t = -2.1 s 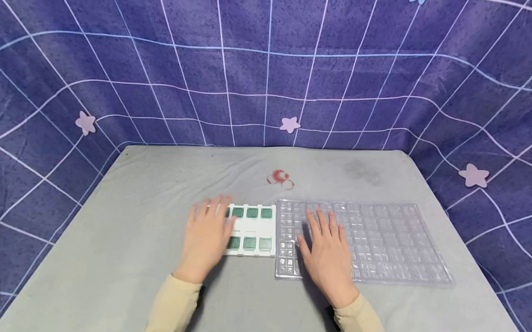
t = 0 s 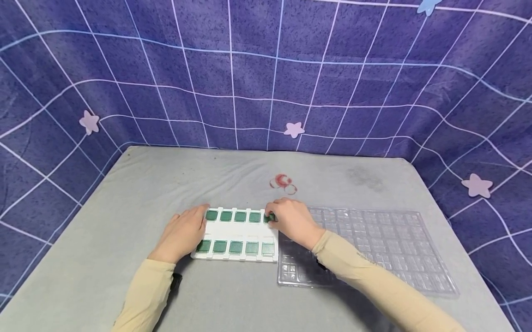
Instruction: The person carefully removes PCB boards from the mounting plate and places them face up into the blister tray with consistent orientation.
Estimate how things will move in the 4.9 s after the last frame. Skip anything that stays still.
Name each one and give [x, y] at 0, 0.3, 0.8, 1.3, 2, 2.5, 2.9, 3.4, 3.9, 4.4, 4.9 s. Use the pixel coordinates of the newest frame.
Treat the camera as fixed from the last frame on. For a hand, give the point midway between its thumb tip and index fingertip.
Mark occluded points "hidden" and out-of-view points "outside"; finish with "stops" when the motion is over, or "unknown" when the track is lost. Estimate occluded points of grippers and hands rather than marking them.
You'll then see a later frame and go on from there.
small green square PCB: [269, 218] [270, 218] [269, 217] [271, 218] [279, 214] [287, 214] [287, 214] [287, 214] [288, 213] [289, 214] hidden
right hand: [263, 221] [263, 222] [264, 222] [265, 221] [275, 217] [283, 217] [282, 216] [282, 216] [283, 216] [283, 213] [272, 212]

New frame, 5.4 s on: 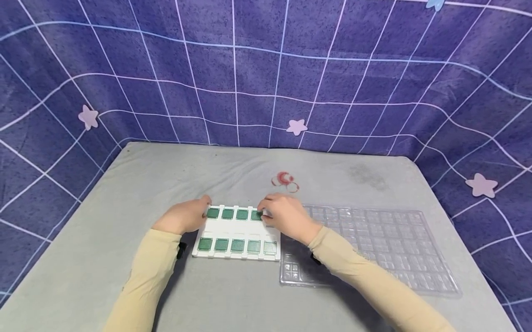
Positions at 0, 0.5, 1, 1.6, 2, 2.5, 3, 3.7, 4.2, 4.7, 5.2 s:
small green square PCB: [257, 215] [257, 215] [257, 215] [257, 214] [257, 214] [257, 215] [263, 217] [298, 210] [306, 213] stops
right hand: [255, 215] [250, 218] [250, 218] [251, 218] [251, 219] [251, 219] [256, 220] [287, 213] [300, 216] stops

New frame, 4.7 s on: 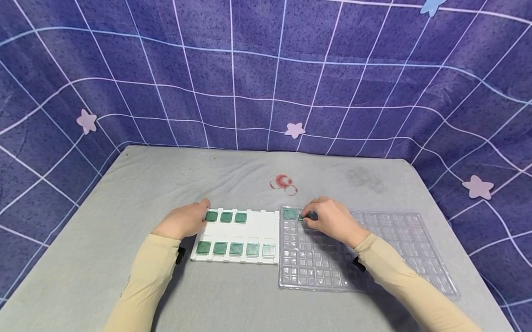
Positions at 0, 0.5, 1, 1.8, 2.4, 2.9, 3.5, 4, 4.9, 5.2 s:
right hand: [297, 219] [296, 218] [296, 216] [298, 215] [293, 218] [275, 235] [263, 254] stops

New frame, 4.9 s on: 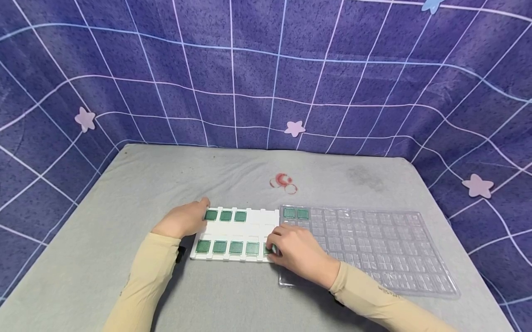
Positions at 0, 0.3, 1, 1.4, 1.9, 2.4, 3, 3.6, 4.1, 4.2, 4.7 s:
small green square PCB: [270, 249] [272, 249] [279, 243] [288, 230] [290, 228] stops
right hand: [265, 253] [266, 252] [274, 244] [282, 232] [282, 232] [282, 230] [283, 228] [282, 227] [279, 227] [278, 228] [272, 229]

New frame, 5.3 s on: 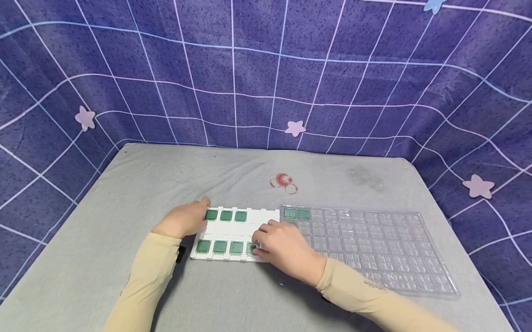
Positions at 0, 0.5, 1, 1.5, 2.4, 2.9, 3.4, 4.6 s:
small green square PCB: [252, 248] [252, 249] [252, 249] [252, 249] [257, 247] [272, 241] [303, 228] [318, 216]
right hand: [251, 247] [245, 253] [246, 252] [247, 251] [252, 248] [266, 243] [295, 229] [310, 217]

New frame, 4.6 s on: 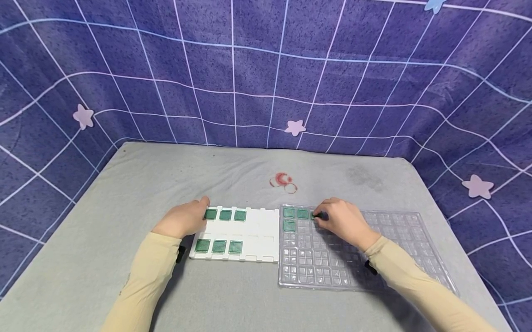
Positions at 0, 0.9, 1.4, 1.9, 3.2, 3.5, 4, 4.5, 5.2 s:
small green square PCB: [235, 247] [235, 247] [235, 247] [235, 247] [234, 248] [234, 247] [236, 247] [246, 245] [284, 237]
right hand: [309, 217] [312, 215] [307, 215] [281, 223] [229, 252] [229, 251] [231, 251] [240, 249] [275, 240]

